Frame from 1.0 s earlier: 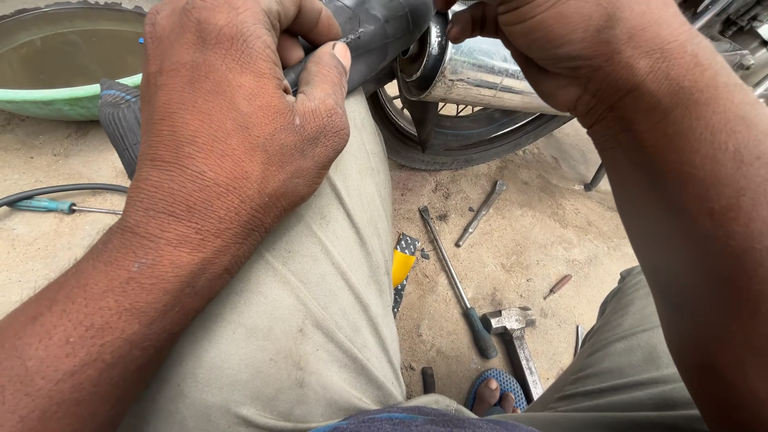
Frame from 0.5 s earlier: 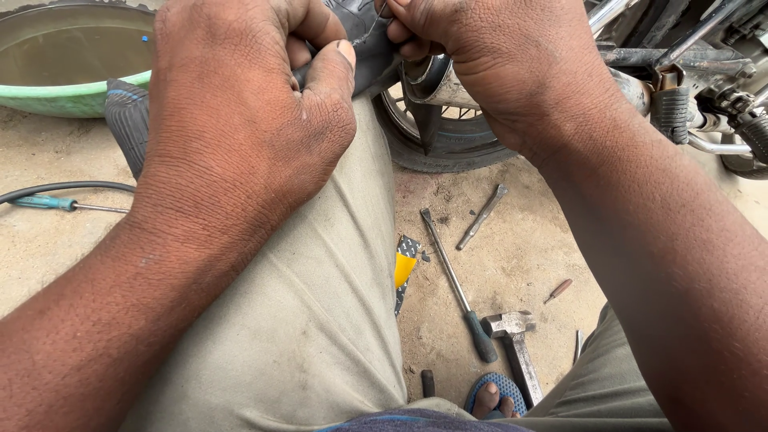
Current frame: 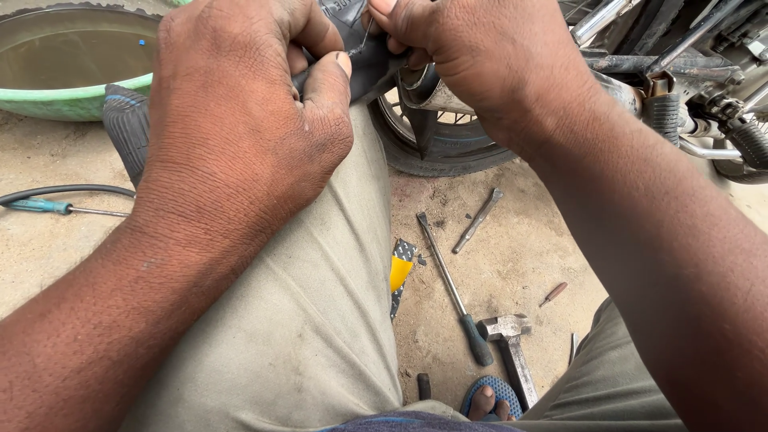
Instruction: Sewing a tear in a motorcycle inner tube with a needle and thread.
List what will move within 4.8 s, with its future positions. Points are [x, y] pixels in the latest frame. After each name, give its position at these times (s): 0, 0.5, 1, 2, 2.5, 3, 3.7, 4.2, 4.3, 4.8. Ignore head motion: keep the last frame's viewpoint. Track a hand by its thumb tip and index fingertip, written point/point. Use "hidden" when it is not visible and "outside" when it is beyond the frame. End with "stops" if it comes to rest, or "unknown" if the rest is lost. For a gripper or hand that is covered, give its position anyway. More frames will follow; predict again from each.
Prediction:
black rubber inner tube: [361, 50] [365, 58] [367, 39] [379, 42] [378, 41] [364, 52] [378, 43] [369, 37] stops
sewing needle with black thread: [368, 22] [356, 31] [359, 45] hidden hidden hidden hidden [369, 73] [363, 72] [363, 65]
left hand: [332, 64]/[327, 71] [332, 67]/[331, 67] [332, 65]/[322, 68] [337, 66]/[333, 69] [338, 72]/[325, 64] [342, 75]/[323, 72] [340, 67]/[325, 64] [334, 68]/[322, 76] [336, 68]/[323, 75] [328, 81]/[318, 68]
right hand: [381, 5]/[382, 23] [352, 8]/[368, 28] outside/[414, 19] unknown

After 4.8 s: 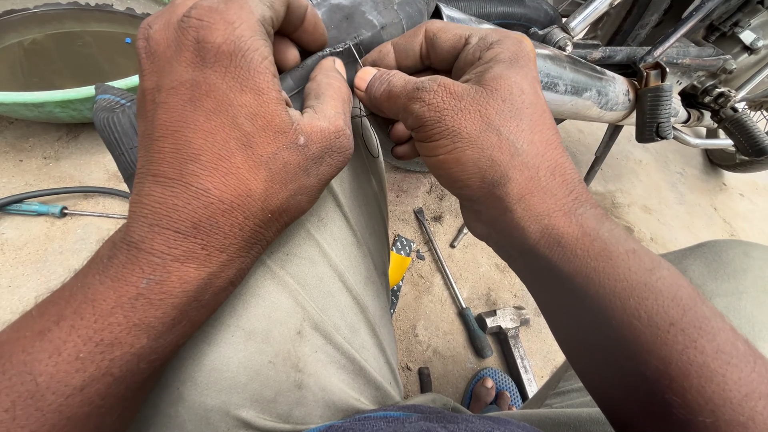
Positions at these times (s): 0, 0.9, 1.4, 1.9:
left hand: [321, 73]/[310, 61] [327, 67]/[312, 61] [320, 63]/[320, 61] [321, 54]/[317, 56]
right hand: [365, 77]/[359, 81] [363, 80]/[364, 92] [343, 65]/[341, 86] [364, 89]/[371, 80]

